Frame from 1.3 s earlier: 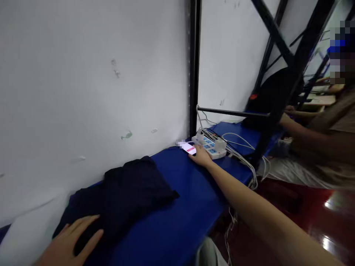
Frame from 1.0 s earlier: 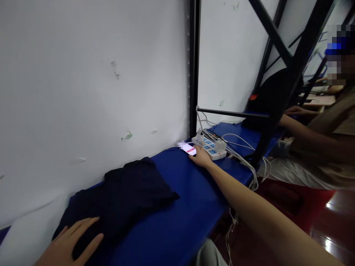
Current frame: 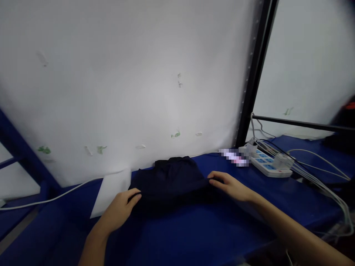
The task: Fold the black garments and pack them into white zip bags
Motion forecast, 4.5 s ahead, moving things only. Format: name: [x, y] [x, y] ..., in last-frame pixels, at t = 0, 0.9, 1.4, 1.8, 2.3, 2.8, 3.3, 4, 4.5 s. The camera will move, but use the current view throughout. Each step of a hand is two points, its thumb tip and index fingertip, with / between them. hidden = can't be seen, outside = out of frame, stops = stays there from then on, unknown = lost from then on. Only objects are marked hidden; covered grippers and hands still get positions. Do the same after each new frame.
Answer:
navy garment: [171, 181] [163, 175] [165, 176] [164, 184] [160, 185] [166, 181] [167, 181] [186, 176] [186, 179]
left hand: [141, 194]/[145, 196] [140, 179]/[136, 172] [136, 179]/[134, 177] [127, 188]/[128, 187] [131, 190]/[130, 191] [151, 167]/[149, 166] [144, 197]/[152, 182] [179, 168]/[182, 171] [190, 191]/[194, 183]
right hand: [209, 181]/[207, 184] [193, 169]/[196, 162] [191, 163]/[189, 162] [210, 180]/[211, 177] [193, 188]/[186, 181] [189, 188]/[182, 180] [190, 186]/[185, 178] [198, 164]/[191, 163] [194, 167]/[192, 168]

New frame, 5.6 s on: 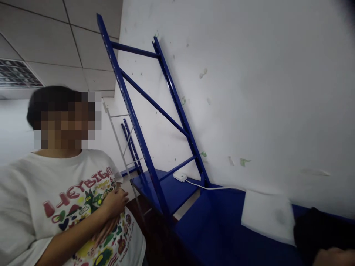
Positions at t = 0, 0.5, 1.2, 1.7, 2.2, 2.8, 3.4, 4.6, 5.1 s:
translucent white zip bag: [268, 216] [268, 216] [263, 195] [264, 201] [278, 198] outside outside outside outside

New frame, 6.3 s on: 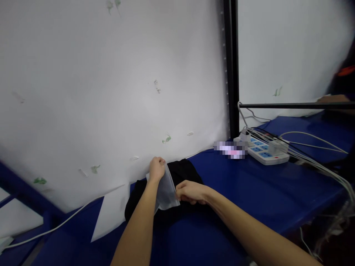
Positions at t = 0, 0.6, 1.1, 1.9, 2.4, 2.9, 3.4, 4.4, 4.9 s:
navy garment: [166, 192] [173, 177] hidden hidden hidden hidden hidden hidden hidden
black garment: [168, 211] [168, 211] [168, 211] [144, 211] [144, 208] [154, 200] [155, 195] [155, 203] [154, 207]
translucent white zip bag: [165, 191] [173, 177] [188, 172] [210, 163] stops
left hand: [167, 160]/[164, 157] [153, 176]/[157, 172] [160, 228]/[162, 209] [140, 216]/[144, 212] [140, 221]/[145, 225] [138, 203]/[138, 206] [138, 192]/[136, 190] [129, 223]/[137, 210] [128, 202]/[134, 197]
right hand: [178, 197]/[180, 198] [180, 174]/[177, 172] unknown

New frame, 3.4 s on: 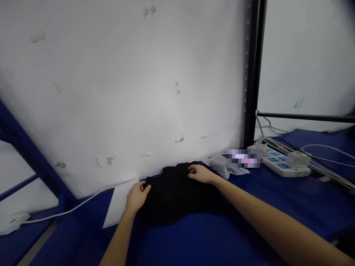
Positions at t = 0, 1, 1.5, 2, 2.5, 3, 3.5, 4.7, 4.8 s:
black garment: [173, 188] [178, 192] [178, 195] [190, 190] [187, 192] [198, 186] [187, 187] [190, 190] [192, 191]
translucent white zip bag: [119, 202] [119, 202] [119, 202] [119, 202] [119, 202] [119, 202] [119, 202] [130, 200] [130, 201]
left hand: [149, 186]/[147, 184] [141, 214]/[149, 203] [142, 193]/[147, 190] [175, 203]/[179, 189] [157, 197]/[166, 193] [189, 192]/[197, 194] [149, 186]/[152, 182] [137, 192]/[133, 202] [139, 192]/[137, 200]
right hand: [191, 176]/[188, 171] [204, 201]/[198, 193] [205, 201]/[198, 195] [205, 200]/[197, 193] [205, 188]/[199, 184] [204, 187]/[199, 185] [204, 187]/[198, 186] [181, 200]/[180, 189] [188, 208]/[181, 192]

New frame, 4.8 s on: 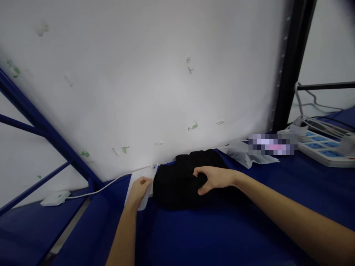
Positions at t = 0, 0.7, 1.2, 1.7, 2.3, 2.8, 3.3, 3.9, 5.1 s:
black garment: [205, 181] [203, 192] [201, 194] [199, 178] [194, 188] [194, 189] [195, 188] [197, 204] [180, 196]
translucent white zip bag: [144, 186] [185, 171] [185, 171] [191, 165] [192, 181] [192, 186] [193, 186] [199, 208] [180, 197]
left hand: [152, 179]/[150, 185] [181, 179]/[180, 184] [198, 185]/[198, 190] [191, 184]/[192, 184] [197, 190]/[200, 188] [200, 196]/[197, 179] [206, 193]/[204, 184] [190, 171]/[192, 168] [161, 168]/[163, 171]
right hand: [201, 196]/[194, 180] [198, 187]/[188, 181] [188, 183]/[183, 172] [198, 173]/[197, 163] [193, 190]/[188, 189] [205, 180]/[201, 181] [205, 168]/[203, 167] [196, 170]/[196, 172] [197, 194]/[195, 189]

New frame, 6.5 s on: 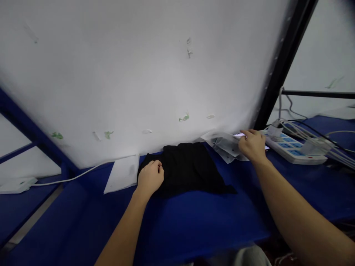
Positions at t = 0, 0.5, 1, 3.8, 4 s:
translucent white zip bag: [229, 148] [221, 148] [214, 150] [218, 147] [218, 147]
left hand: [161, 167]/[163, 168] [161, 169]/[162, 169] [160, 174]/[157, 170] [142, 253]/[152, 243] [154, 195]/[157, 186]
right hand: [240, 139]/[237, 132] [216, 150]/[226, 141] [210, 156]/[214, 142] outside/[242, 253] [203, 193]/[190, 176]

